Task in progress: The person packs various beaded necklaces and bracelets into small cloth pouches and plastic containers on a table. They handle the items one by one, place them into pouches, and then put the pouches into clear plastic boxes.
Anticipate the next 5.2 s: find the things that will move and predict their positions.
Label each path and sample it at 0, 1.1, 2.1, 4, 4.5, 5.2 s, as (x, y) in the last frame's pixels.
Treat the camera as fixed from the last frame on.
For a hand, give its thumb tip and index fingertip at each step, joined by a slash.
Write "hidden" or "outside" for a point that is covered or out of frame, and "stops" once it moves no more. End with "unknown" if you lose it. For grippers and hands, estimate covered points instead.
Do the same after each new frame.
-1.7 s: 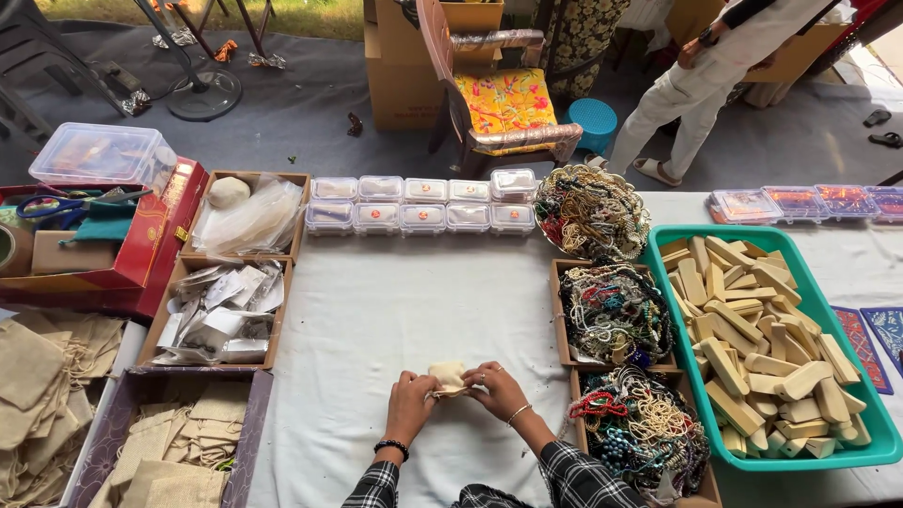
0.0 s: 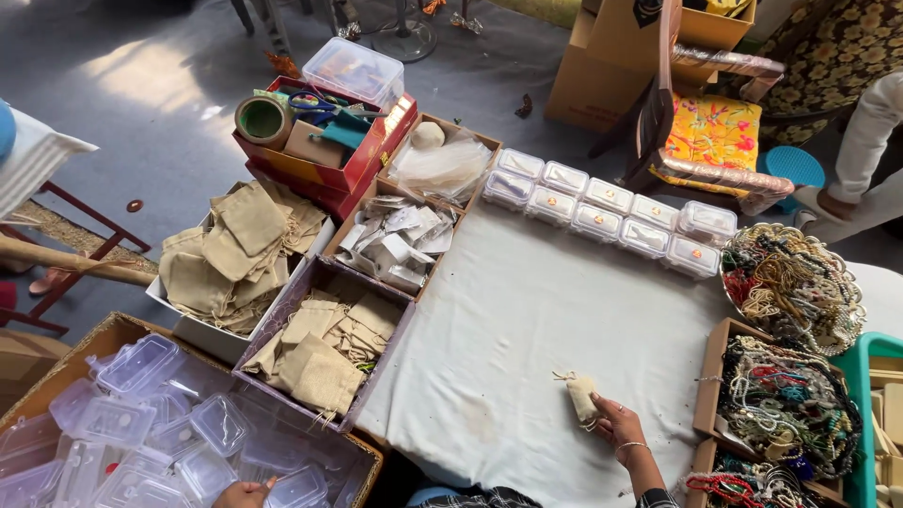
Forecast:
beige cloth pouch: (583, 399) (545, 369) (518, 361) hidden hidden hidden
small clear plastic box: (296, 491) (526, 368) (514, 358) (672, 230) (659, 205) (659, 205)
left hand: (274, 480)/(256, 494) (511, 407)/(505, 394) (508, 378)/(503, 366) unknown
right hand: (593, 394)/(591, 402) (557, 371)/(554, 367) (528, 354)/(533, 346) (655, 246)/(653, 251) (740, 343)/(752, 327) (503, 382)/(501, 370)

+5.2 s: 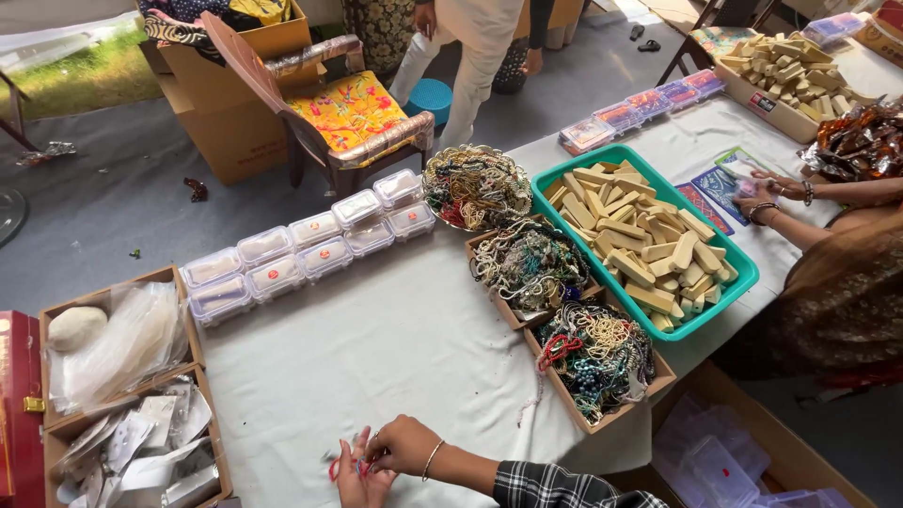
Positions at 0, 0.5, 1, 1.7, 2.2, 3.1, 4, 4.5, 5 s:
blue bead strand: hidden hidden (474, 387) (470, 397) (470, 378) (455, 417) (494, 402) stops
silver bead necklace: hidden (416, 399) (461, 369) (449, 386) (448, 387) (422, 402) (453, 396) (398, 399) (400, 400)
beige cloth pouch: hidden hidden hidden outside (338, 405) (338, 405) (329, 409) (357, 394) (365, 402)
left hand: (341, 443)/(369, 427) (361, 448)/(367, 440) outside outside (320, 409)/(283, 414) (429, 426)/(424, 385) (367, 410)/(344, 410) (372, 400)/(370, 400) (380, 401)/(377, 398)
right hand: (380, 463)/(370, 456) (447, 379)/(444, 369) (469, 381)/(466, 376) (464, 378)/(459, 368) (449, 409)/(439, 393) (492, 399)/(494, 397) (449, 375)/(438, 380) (390, 384)/(381, 390) (402, 382)/(394, 388)

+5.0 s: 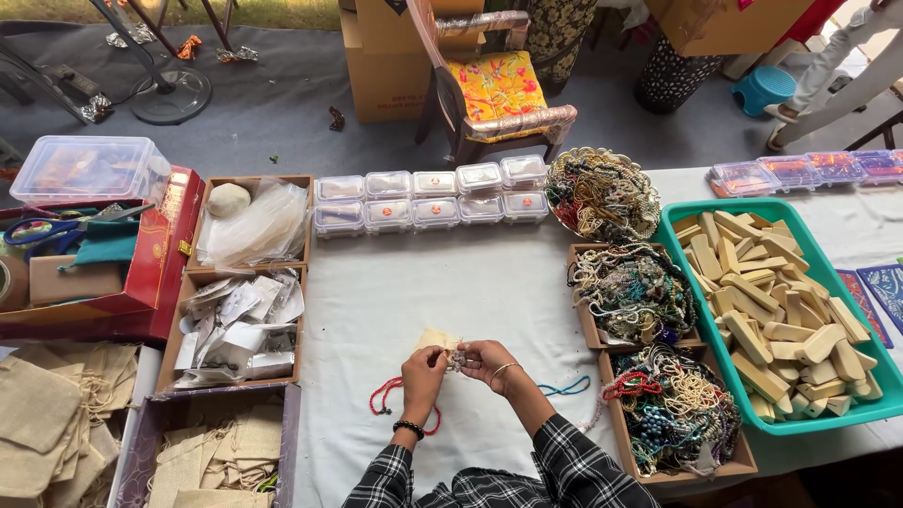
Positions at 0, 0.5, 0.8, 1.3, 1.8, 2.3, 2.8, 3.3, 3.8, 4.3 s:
red bead necklace: (402, 404) (402, 404) (402, 404) (402, 404) (402, 404) (402, 404) (459, 400) (443, 405) (531, 386) (521, 390)
beige cloth pouch: (437, 344) (463, 361) (485, 379) (494, 374) (505, 366) (549, 299) stops
left hand: (443, 353)/(441, 349) (465, 369)/(465, 366) (465, 376)/(473, 375) (471, 392)/(467, 380) (485, 371)/(480, 361) (393, 395)/(374, 380) (461, 421)/(455, 394) (442, 400)/(441, 400) (358, 385)/(354, 374) (255, 475)/(256, 454)
right hand: (467, 345)/(458, 348) (478, 371)/(485, 335) (487, 375)/(479, 365) (491, 363)/(488, 366) (492, 363)/(488, 365) (546, 318)/(541, 304) (539, 399)/(546, 372) (546, 383)/(550, 368) (531, 377)/(520, 365) (557, 394)/(555, 370)

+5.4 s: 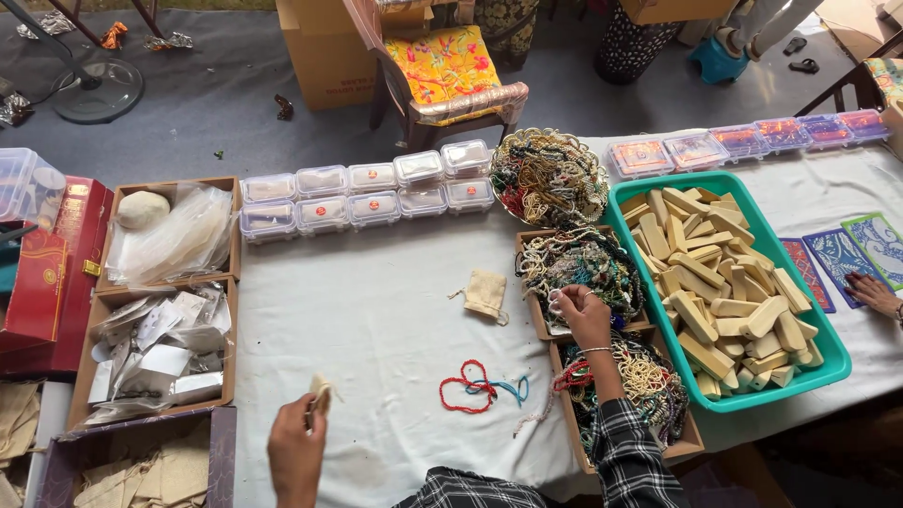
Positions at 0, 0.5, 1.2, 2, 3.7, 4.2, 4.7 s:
beige cloth pouch: (319, 395) (424, 353) (420, 352) (421, 351) (478, 307) stops
white bead strand: (559, 299) (486, 326) (426, 338) (423, 343) hidden hidden hidden
left hand: (318, 412)/(311, 399) (421, 354)/(419, 346) stops
right hand: (558, 295)/(560, 293) (518, 303)/(512, 295) (437, 326)/(433, 320) (432, 335)/(427, 331) (561, 284)/(562, 275) (626, 259)/(634, 258) (617, 262)/(622, 253)

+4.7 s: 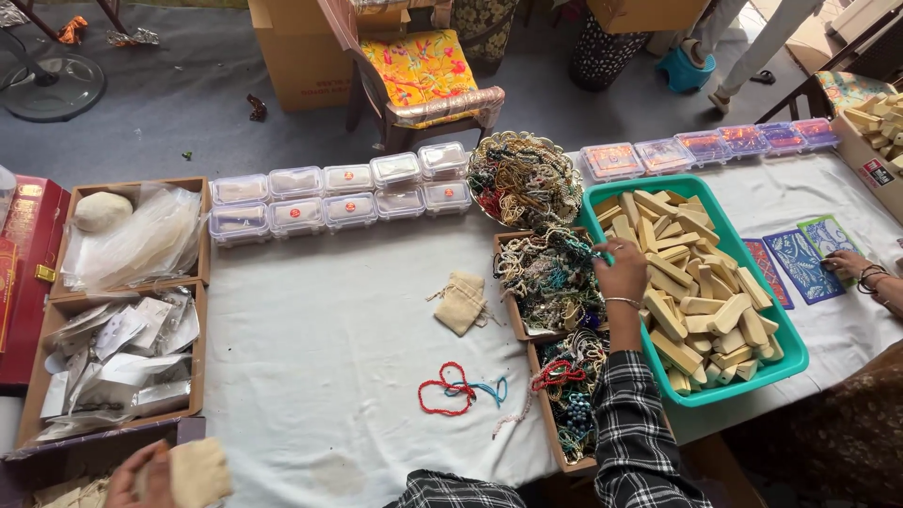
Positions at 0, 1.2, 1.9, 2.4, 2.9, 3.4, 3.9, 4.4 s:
beige cloth pouch: (199, 473) (364, 371) (388, 354) (398, 350) (399, 350) stops
green bead strand: hidden hidden (543, 254) (439, 323) (396, 341) (385, 349) (390, 348) (408, 353)
left hand: (189, 436)/(186, 433) (383, 365)/(385, 380) (390, 364)/(383, 360) (396, 358)/(390, 345) stops
right hand: (590, 260)/(594, 251) (545, 290)/(539, 284) (565, 236)/(567, 228) (455, 298)/(454, 287) (405, 324)/(403, 316) (398, 330)/(396, 321) (398, 329)/(398, 321) (410, 336)/(402, 327)

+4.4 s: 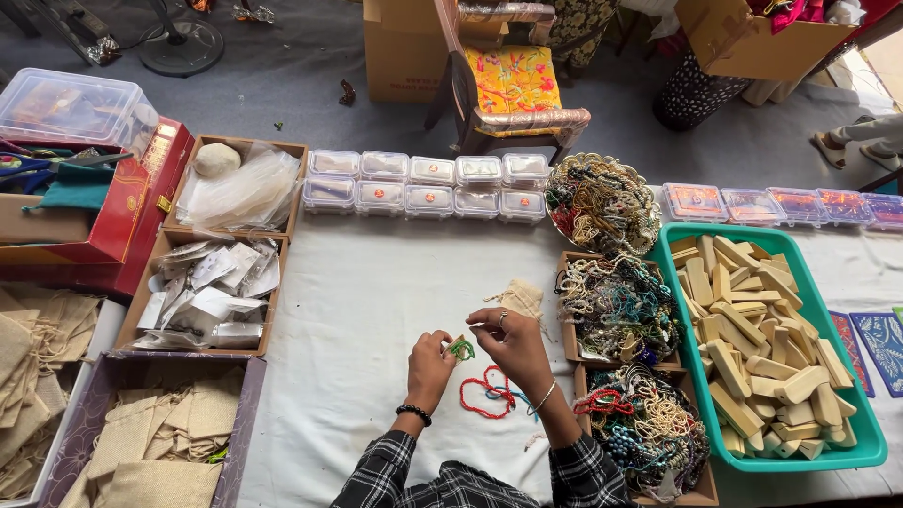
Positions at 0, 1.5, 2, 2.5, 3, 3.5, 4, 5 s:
red bead necklace: (487, 394) (487, 394) (487, 394) (461, 374) (417, 381) (403, 375) (412, 383) (410, 386)
beige cloth pouch: (453, 351) (499, 320) stops
left hand: (448, 352)/(449, 341) (222, 415)/(204, 409) (270, 419)/(261, 402) (448, 373)/(448, 382) (385, 351)/(428, 360) (328, 346)/(386, 336) (350, 345)/(398, 371) (411, 390)/(419, 390)
right hand: (477, 330)/(470, 320) (571, 325)/(570, 314) (514, 357)/(518, 347) (474, 348)/(473, 346) (431, 405)/(427, 401) (423, 381)/(428, 399) (416, 372)/(415, 371) (420, 395)/(410, 373)

